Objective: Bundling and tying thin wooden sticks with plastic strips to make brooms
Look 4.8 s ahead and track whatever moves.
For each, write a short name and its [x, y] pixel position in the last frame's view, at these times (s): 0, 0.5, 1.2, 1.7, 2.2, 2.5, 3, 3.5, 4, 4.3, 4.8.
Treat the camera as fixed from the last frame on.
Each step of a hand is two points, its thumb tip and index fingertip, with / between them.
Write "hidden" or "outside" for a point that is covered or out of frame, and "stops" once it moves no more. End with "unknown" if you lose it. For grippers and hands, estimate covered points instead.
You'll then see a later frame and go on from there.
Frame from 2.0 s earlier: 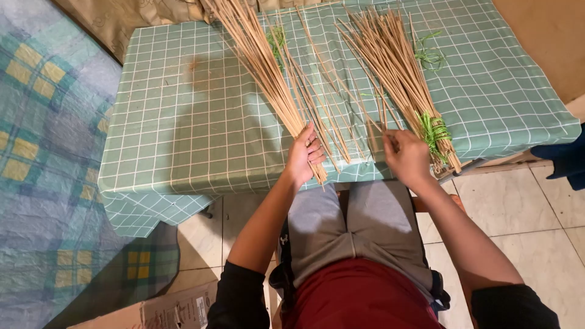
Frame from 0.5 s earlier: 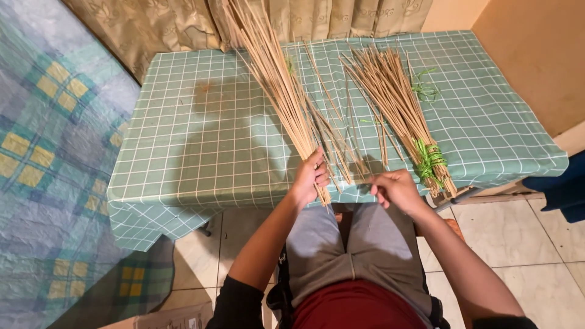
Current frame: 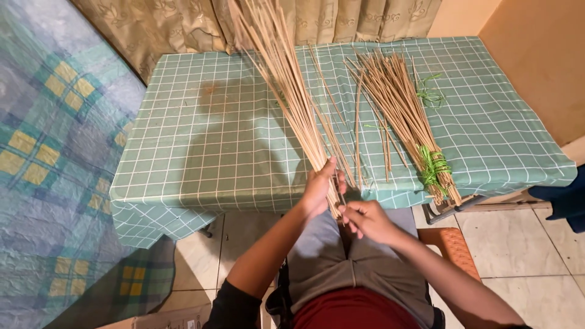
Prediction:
large untied bundle of wooden sticks: [294, 101] [293, 108] [287, 110] [283, 113] [294, 103] [306, 112] [306, 112] [306, 112] [314, 113] [315, 114] [320, 117]
small bunch of thin wooden sticks: [332, 139] [332, 139] [332, 139] [321, 120] [339, 111] [343, 123] [345, 127] stops
left hand: [332, 156]/[340, 168] [331, 158]/[333, 171] [284, 141]/[308, 161] [283, 144]/[307, 163] [290, 140]/[314, 161] [330, 151]/[329, 170] [328, 147]/[337, 158] [346, 146]/[343, 172] [326, 148]/[327, 172] [307, 143]/[325, 172] [327, 150]/[334, 167]
right hand: [341, 209]/[345, 224] [337, 222]/[342, 221] [336, 212]/[332, 189] [338, 162]/[339, 155] [346, 162]/[348, 148] [357, 183]/[362, 170] [345, 204]/[353, 203] [362, 179]/[359, 180] [363, 174]/[372, 178] [355, 169]/[367, 175] [373, 177]/[372, 186]

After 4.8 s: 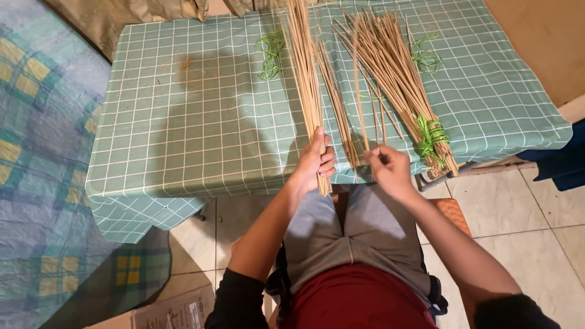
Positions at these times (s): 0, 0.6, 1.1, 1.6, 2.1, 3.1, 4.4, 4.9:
large untied bundle of wooden sticks: [309, 91] [310, 93] [301, 97] [312, 96] [273, 89] [327, 99] [403, 101] [352, 99]
curved wooden stick: [357, 93] [294, 91] hidden hidden hidden hidden hidden hidden
left hand: [319, 128]/[326, 145] [338, 140]/[335, 157] [325, 132]/[324, 152] [339, 141]/[335, 159] [315, 133]/[313, 147] [351, 148]/[364, 157] outside [377, 164]/[376, 156]
right hand: [368, 154]/[368, 163] [341, 198]/[340, 198] [340, 222]/[343, 201] [335, 212]/[345, 198] [366, 265]/[372, 234] [344, 200]/[362, 153] [398, 173]/[408, 141] [359, 176]/[375, 138]

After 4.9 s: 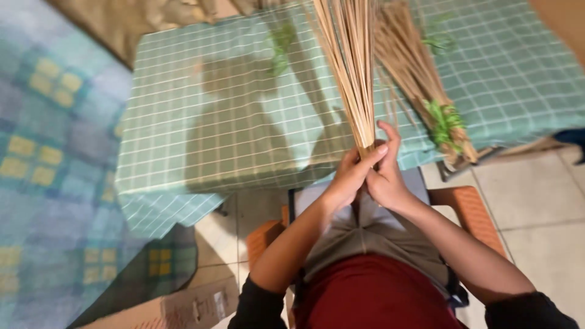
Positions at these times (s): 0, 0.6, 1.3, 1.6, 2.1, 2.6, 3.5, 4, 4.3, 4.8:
large untied bundle of wooden sticks: [356, 87] [313, 85] [310, 79] [309, 83] [312, 81] [329, 84] [309, 88] [309, 87] [306, 87] [314, 89]
small bunch of thin wooden sticks: [346, 93] [346, 93] [350, 88] [353, 94] [356, 100] [351, 98] [339, 93] stops
left hand: [382, 151]/[383, 143] [322, 121]/[331, 141] [307, 113]/[331, 134] [305, 112]/[329, 133] [335, 116]/[339, 133] [363, 124]/[357, 133] [303, 115]/[337, 127] [334, 113]/[337, 127] [341, 126]/[335, 126] [322, 115]/[340, 125]
right hand: [365, 163]/[380, 125] [364, 153]/[372, 150] [368, 127]/[370, 126] [371, 125]/[369, 130] [375, 140]/[371, 137] [358, 152]/[356, 144] [353, 197]/[357, 178] [354, 200]/[357, 189] [364, 193]/[368, 191] [363, 195]/[371, 191]

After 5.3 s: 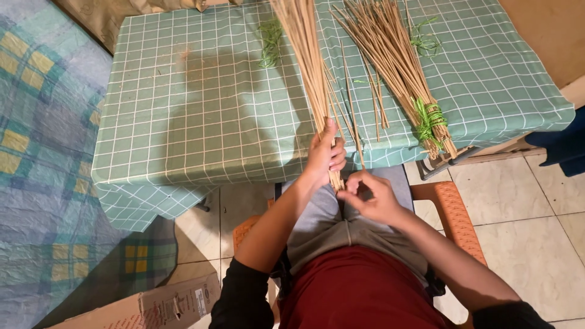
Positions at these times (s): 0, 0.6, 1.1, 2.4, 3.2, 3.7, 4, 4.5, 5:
large untied bundle of wooden sticks: [313, 84] [320, 91] [316, 86] [311, 94] [286, 71] [282, 78] [291, 68] [297, 77] [295, 89]
few short wooden sticks: [379, 103] [379, 103] [379, 103] [379, 103] [379, 103] [391, 83] [379, 84] [321, 86] hidden
left hand: [330, 120]/[334, 135] [356, 142]/[344, 148] [310, 124]/[333, 145] [333, 128]/[328, 149] [327, 127]/[321, 143] [323, 130]/[316, 149] [327, 129]/[325, 145] [342, 132]/[337, 135] [329, 127]/[324, 132]
right hand: [342, 194]/[350, 185] [346, 187]/[355, 174] [348, 182]/[360, 174] [337, 208]/[340, 201] [379, 124]/[389, 107] [390, 116]/[397, 107] [376, 129]/[373, 133] [346, 185]/[343, 190] [339, 213]/[336, 189]

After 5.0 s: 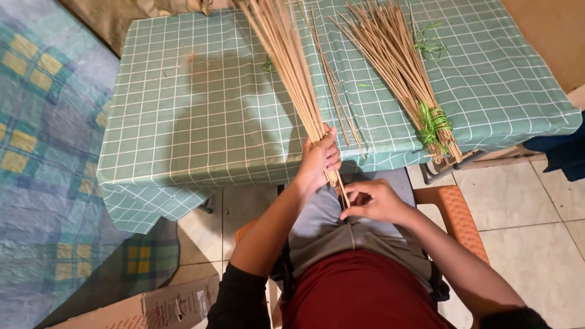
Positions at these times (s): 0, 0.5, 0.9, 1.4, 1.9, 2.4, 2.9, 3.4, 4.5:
large untied bundle of wooden sticks: [301, 91] [305, 89] [308, 88] [281, 82] [281, 83] [283, 87] [300, 90] [297, 92] [303, 92]
small bunch of thin wooden sticks: [333, 87] [333, 87] [333, 87] [328, 75] [336, 69] [338, 78] [317, 89] hidden hidden
left hand: [334, 129]/[329, 135] [341, 135]/[331, 140] [346, 140]/[334, 141] [330, 133]/[318, 138] [328, 133]/[316, 136] [328, 135]/[317, 137] [335, 131]/[337, 137] [319, 121]/[323, 137] [337, 134]/[330, 152]
right hand: [343, 216]/[341, 192] [339, 205]/[349, 188] [346, 194]/[351, 176] [352, 143]/[352, 127] [347, 134]/[358, 122] [364, 123]/[372, 118] [344, 178]/[344, 176] [343, 222]/[338, 198] [342, 191]/[345, 185]

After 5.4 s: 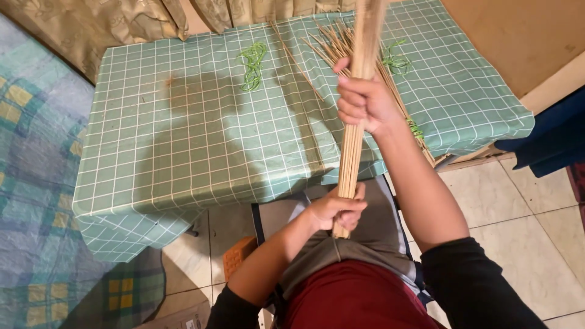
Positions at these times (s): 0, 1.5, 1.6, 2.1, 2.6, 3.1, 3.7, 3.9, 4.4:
large untied bundle of wooden sticks: [356, 114] [242, 160] [227, 153] [243, 146] [238, 141] [251, 136] [235, 137] [220, 146] [236, 143]
green plastic strip: [395, 58] [395, 58] [395, 58] [395, 58] [396, 47] outside [271, 114] [314, 166] hidden
left hand: [364, 205]/[354, 201] [321, 171]/[340, 152] [333, 167]/[344, 163] [309, 150]/[318, 149] [308, 146]/[316, 149] [316, 152]/[327, 153] [302, 150]/[315, 153] [279, 139]/[291, 139] [288, 145]/[301, 145]
right hand: [343, 79]/[339, 69] [284, 189]/[272, 136] [325, 178]/[330, 110] [414, 87]/[413, 80] [410, 54]/[409, 47] outside [343, 167]/[336, 161] [361, 182]/[355, 180] [332, 143]/[325, 120]

